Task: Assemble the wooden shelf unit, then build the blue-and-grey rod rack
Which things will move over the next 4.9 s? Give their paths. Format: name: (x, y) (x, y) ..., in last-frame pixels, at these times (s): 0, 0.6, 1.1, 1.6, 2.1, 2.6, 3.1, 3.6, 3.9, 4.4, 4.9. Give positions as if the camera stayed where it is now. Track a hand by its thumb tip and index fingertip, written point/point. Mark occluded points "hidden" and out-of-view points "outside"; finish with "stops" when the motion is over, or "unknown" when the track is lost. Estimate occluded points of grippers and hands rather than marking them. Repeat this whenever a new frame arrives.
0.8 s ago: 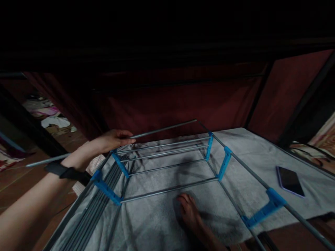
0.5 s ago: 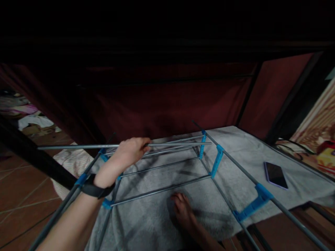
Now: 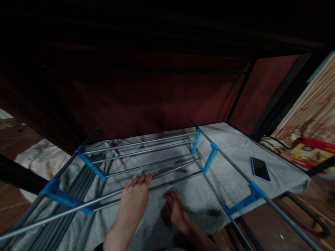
grey metal rod: (137, 185) (142, 208) (152, 206) (161, 196) (154, 191) (148, 185) (137, 180) (126, 184) (119, 171) (155, 165) (160, 177)
left hand: (141, 186)/(151, 178) (154, 203)/(163, 194) (158, 208)/(163, 199) (127, 217)/(136, 208) (110, 218)/(116, 214) (103, 206)/(102, 197) (85, 196)/(11, 208) (138, 182)/(135, 172) (133, 168)/(126, 157) (147, 172)/(153, 163) (151, 184)/(160, 173)
right hand: (170, 206)/(161, 198) (189, 193)/(187, 192) (189, 186)/(188, 186) (191, 182)/(191, 184) (185, 172)/(187, 174) stops

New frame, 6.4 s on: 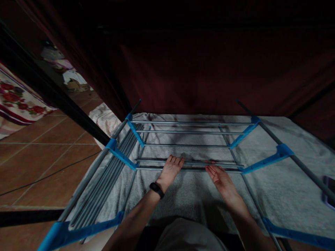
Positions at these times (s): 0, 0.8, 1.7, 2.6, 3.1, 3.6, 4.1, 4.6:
grey metal rod: (187, 162) (190, 157) stops
left hand: (177, 165)/(183, 160) (163, 160)/(169, 153) (151, 158)/(152, 153) (149, 155)/(137, 151) (159, 156)/(158, 155) stops
right hand: (213, 167)/(215, 166) (217, 160)/(219, 158) (223, 155)/(225, 158) stops

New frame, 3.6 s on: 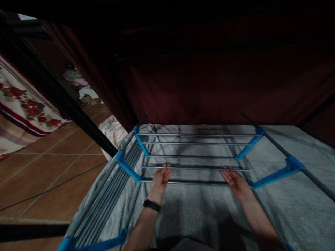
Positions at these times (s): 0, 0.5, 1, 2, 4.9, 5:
grey metal rod: (194, 168) (194, 168) (193, 168) (196, 170) (184, 156) (184, 154)
left hand: (166, 168)/(164, 168) (167, 168)/(165, 169) (167, 168)/(164, 169) (166, 169)/(165, 168) (190, 158)/(187, 156) (194, 158)/(191, 155)

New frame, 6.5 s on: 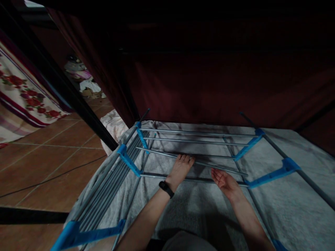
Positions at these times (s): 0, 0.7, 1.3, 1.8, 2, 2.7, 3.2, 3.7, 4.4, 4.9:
grey metal rod: (189, 160) (188, 164) (188, 164) (189, 164) (189, 165) (188, 164) (190, 165) (194, 166) stops
left hand: (190, 165)/(196, 159) (181, 167)/(189, 161) (168, 166)/(176, 161) (166, 166)/(171, 162) (167, 166)/(171, 163) (167, 165)/(170, 163) (161, 166)/(164, 163) (159, 167)/(160, 164) (156, 161)/(148, 159) (154, 161)/(153, 162)
right hand: (217, 173)/(217, 169) (220, 169)/(222, 169) (224, 166)/(227, 166) (227, 165)/(230, 167) (227, 164)/(232, 169) (227, 165)/(231, 167) (233, 170)/(237, 169) stops

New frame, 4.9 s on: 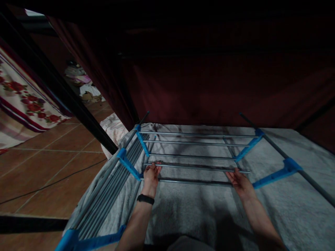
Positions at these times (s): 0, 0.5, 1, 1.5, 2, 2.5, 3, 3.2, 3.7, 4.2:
left hand: (155, 164)/(153, 165) (153, 164)/(155, 163) (154, 165)/(155, 162) (154, 165)/(155, 162) (154, 166)/(154, 163) (154, 166)/(154, 163) (154, 166)/(154, 164) (155, 166)/(154, 164) (156, 166)/(155, 164) (161, 167)/(159, 164)

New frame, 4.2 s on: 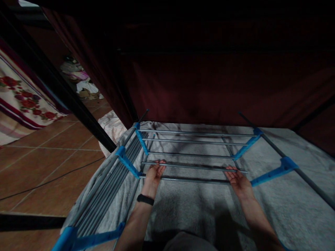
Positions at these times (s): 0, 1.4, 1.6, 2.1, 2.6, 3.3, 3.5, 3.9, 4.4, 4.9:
grey metal rod: (193, 167) (186, 156) (184, 156) (183, 157) (182, 157) (182, 156) (182, 156) (183, 153) (174, 133) (212, 130)
left hand: (160, 165)/(158, 162) (189, 157)/(187, 156) (186, 157)/(184, 156) (186, 158)/(184, 157) (186, 158)/(183, 156) (187, 158)/(184, 156) (187, 157)/(184, 156) (189, 154)/(188, 152) (184, 140)/(179, 129) (208, 144)/(211, 129)

